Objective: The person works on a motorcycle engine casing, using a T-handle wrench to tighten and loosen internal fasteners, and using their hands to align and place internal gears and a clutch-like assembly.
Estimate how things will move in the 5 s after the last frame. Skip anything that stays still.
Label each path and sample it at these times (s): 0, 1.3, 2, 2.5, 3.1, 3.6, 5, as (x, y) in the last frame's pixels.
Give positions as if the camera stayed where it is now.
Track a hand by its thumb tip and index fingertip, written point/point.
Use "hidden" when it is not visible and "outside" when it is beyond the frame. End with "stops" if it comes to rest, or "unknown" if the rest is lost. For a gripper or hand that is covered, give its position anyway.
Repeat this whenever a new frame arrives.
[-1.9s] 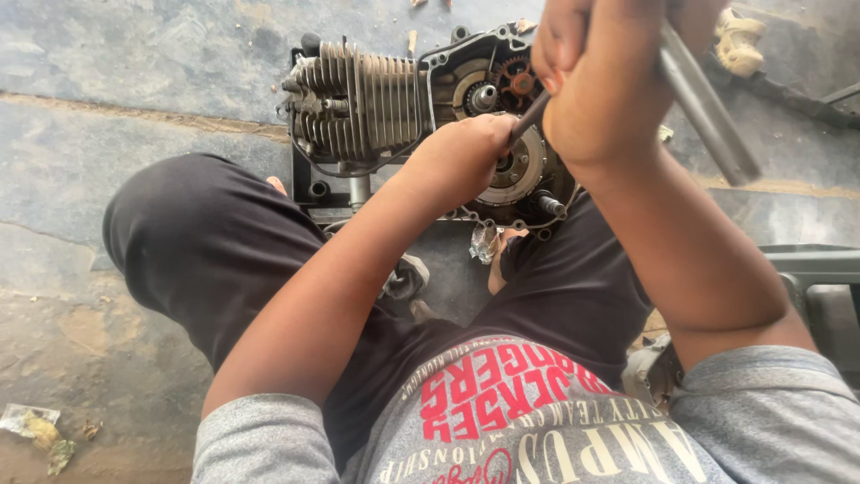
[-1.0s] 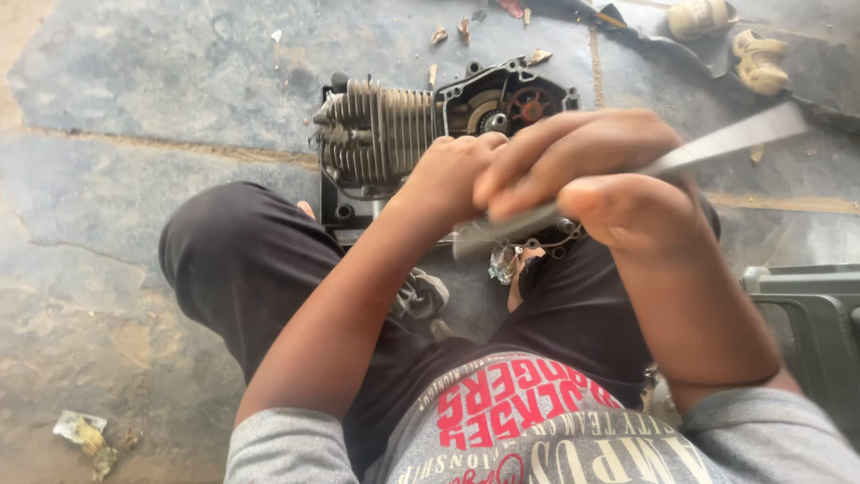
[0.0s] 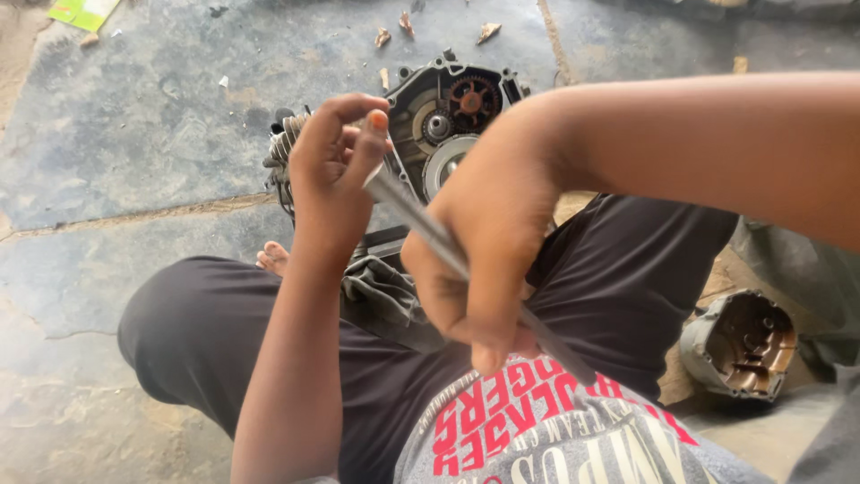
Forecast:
steel T-handle wrench: (450, 249) (429, 198) (363, 282) (391, 264) (370, 291) (346, 278) (246, 314)
motorcycle engine with black frame: (410, 155) (410, 155) (410, 155) (410, 155) (410, 155) (410, 155) (355, 192)
left hand: (385, 125)/(386, 111) (426, 232)/(434, 229) (436, 230)/(441, 201) (427, 263)/(432, 234) (422, 225)/(414, 208) (432, 211)/(423, 200) (226, 262)/(235, 254)
right hand: (351, 256)/(400, 258) (356, 252)/(417, 235) (378, 269)/(367, 247) (406, 263)/(386, 235) (390, 276)/(373, 245) (565, 96)/(562, 104) (483, 217)/(499, 217)

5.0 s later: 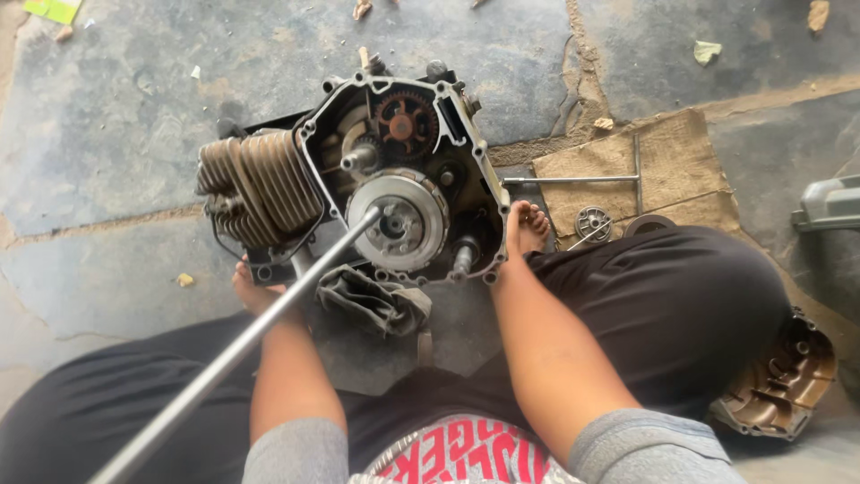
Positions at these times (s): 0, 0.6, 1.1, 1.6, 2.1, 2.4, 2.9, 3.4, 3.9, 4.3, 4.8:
steel T-handle wrench: (262, 323) (300, 363) (328, 357) (322, 352) (319, 330) (317, 324) (312, 328) (252, 273) (286, 332) (302, 335) (301, 318)
motorcycle engine with black frame: (360, 181) (366, 200) (377, 193) (375, 191) (378, 163) (373, 176) (372, 164) (315, 232) stops
left hand: (236, 272)/(243, 264) (229, 288)/(249, 257) (246, 267)/(263, 240) (237, 250)/(254, 210) (236, 246)/(255, 217) (232, 263)/(253, 240) (237, 259)/(261, 261) (55, 252)/(98, 234) outside (271, 420)/(266, 422) (350, 348)/(294, 352)
right hand: (513, 199)/(534, 196) (443, 200)/(449, 182) (505, 203)/(516, 195) (522, 209)/(534, 209) (519, 204)/(501, 210) (526, 176)/(501, 183) (547, 186)/(505, 172) (710, 85)/(677, 47) (269, 384)/(243, 371) (289, 364)/(256, 351) (270, 329)/(248, 307)

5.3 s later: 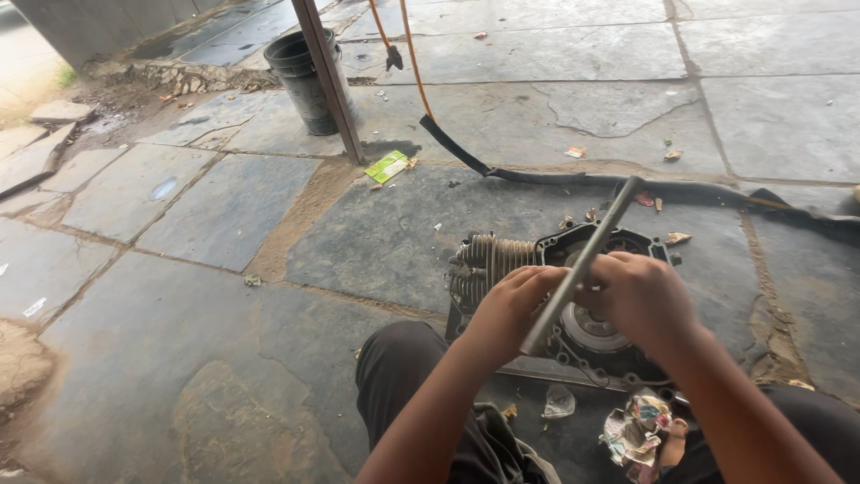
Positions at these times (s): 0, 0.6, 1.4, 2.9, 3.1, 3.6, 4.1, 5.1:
steel T-handle wrench: (580, 272) (584, 299) (594, 254) (584, 219) (572, 209) (575, 217) (551, 273) (578, 215)
left hand: (565, 308)/(577, 274) (576, 304)/(594, 286) (600, 284)/(595, 257) (568, 270)/(579, 217) (580, 279)/(577, 219) (595, 291)/(576, 237) (595, 286)/(584, 247) (550, 197)/(579, 169)
right hand: (567, 289)/(585, 280) (577, 315)/(579, 295) (602, 289)/(598, 261) (638, 222)/(600, 166) (638, 181)/(601, 149) (642, 169)/(588, 164) (642, 176)/(589, 174) (617, 220)/(594, 166)

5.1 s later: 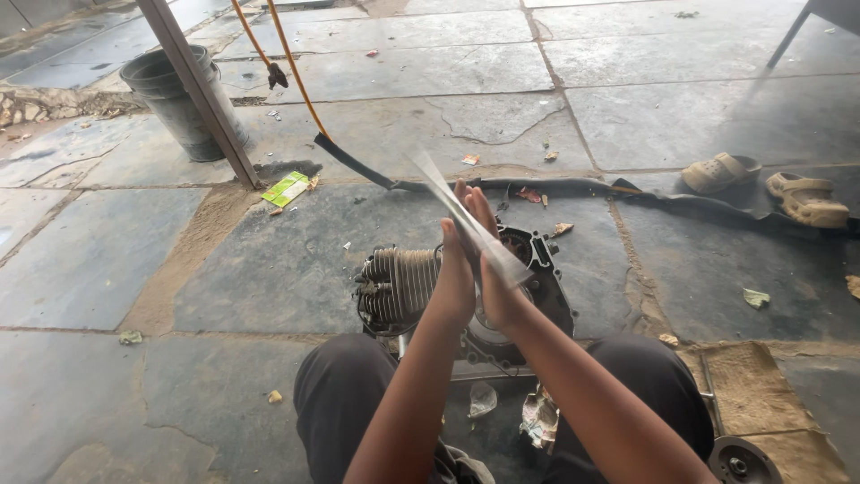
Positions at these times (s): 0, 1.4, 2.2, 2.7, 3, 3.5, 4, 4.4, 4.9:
steel T-handle wrench: (473, 235) (456, 275) (457, 247) (480, 292) (477, 273) (455, 239) (492, 207) (508, 266) (462, 232)
left hand: (443, 221)/(470, 192) (446, 246)/(455, 206) (428, 248)/(435, 199) (460, 260)/(459, 212) (475, 288)/(458, 230) (435, 260)/(454, 218) (489, 291)/(479, 233) (494, 285)/(495, 261) (480, 256)/(467, 242)
right hand: (500, 241)/(481, 189) (477, 282)/(457, 218) (505, 258)/(481, 195) (497, 252)/(490, 188) (527, 220)/(517, 178) (481, 285)/(470, 229) (525, 235)/(513, 180) (542, 221)/(510, 187) (482, 258)/(480, 236)

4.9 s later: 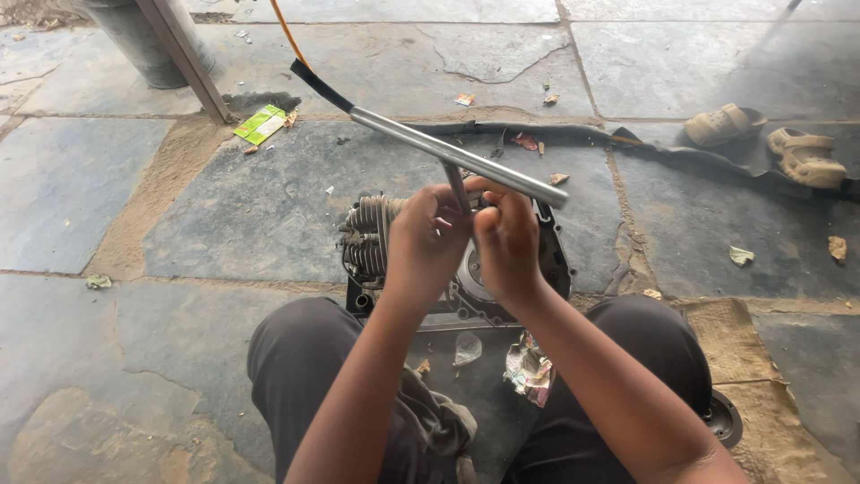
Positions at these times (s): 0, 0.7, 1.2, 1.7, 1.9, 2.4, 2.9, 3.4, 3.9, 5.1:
steel T-handle wrench: (457, 186) (490, 184) (473, 190) (487, 208) (485, 201) (479, 192) (482, 214) (491, 227) (482, 188) (469, 179)
left hand: (476, 214)/(461, 197) (478, 237)/(481, 210) (469, 225)/(481, 195) (477, 240)/(483, 209) (467, 242)/(482, 211) (459, 236)/(473, 200) (467, 250)/(481, 217) (483, 256)/(491, 229) (469, 240)/(476, 214) (375, 184)/(401, 161)
right hand: (480, 216)/(476, 190) (469, 209)/(467, 189) (476, 159)/(471, 164) (521, 118)/(523, 173) (521, 108)/(506, 155) (490, 108)/(485, 141) (470, 140)/(471, 176) (486, 119)/(492, 151) (448, 135)/(450, 166) (452, 141)/(424, 138)

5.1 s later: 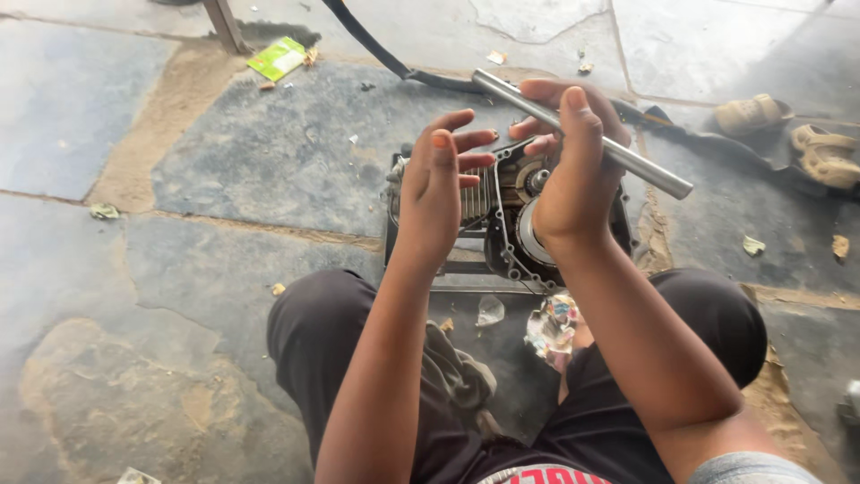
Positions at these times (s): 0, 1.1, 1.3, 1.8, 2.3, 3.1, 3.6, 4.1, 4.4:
steel T-handle wrench: (571, 141) (478, 179) (516, 185) (510, 242) (528, 236) (396, 213) (472, 211) (432, 255) (465, 252)
left hand: (457, 137)/(476, 116) (485, 233)/(460, 218) (533, 241)/(490, 223) (537, 246)/(491, 232) (546, 220)/(513, 229) (368, 178)/(323, 210) (511, 218)/(456, 162) (454, 277)/(489, 203) (494, 242)/(444, 227)
right hand: (565, 95)/(524, 91) (450, 154)/(460, 185) (490, 148)/(490, 194) (555, 213)/(548, 227) (528, 236)/(528, 246) (479, 284)/(501, 234) (475, 221)/(478, 218) (444, 269)/(460, 263) (458, 266)/(461, 255)

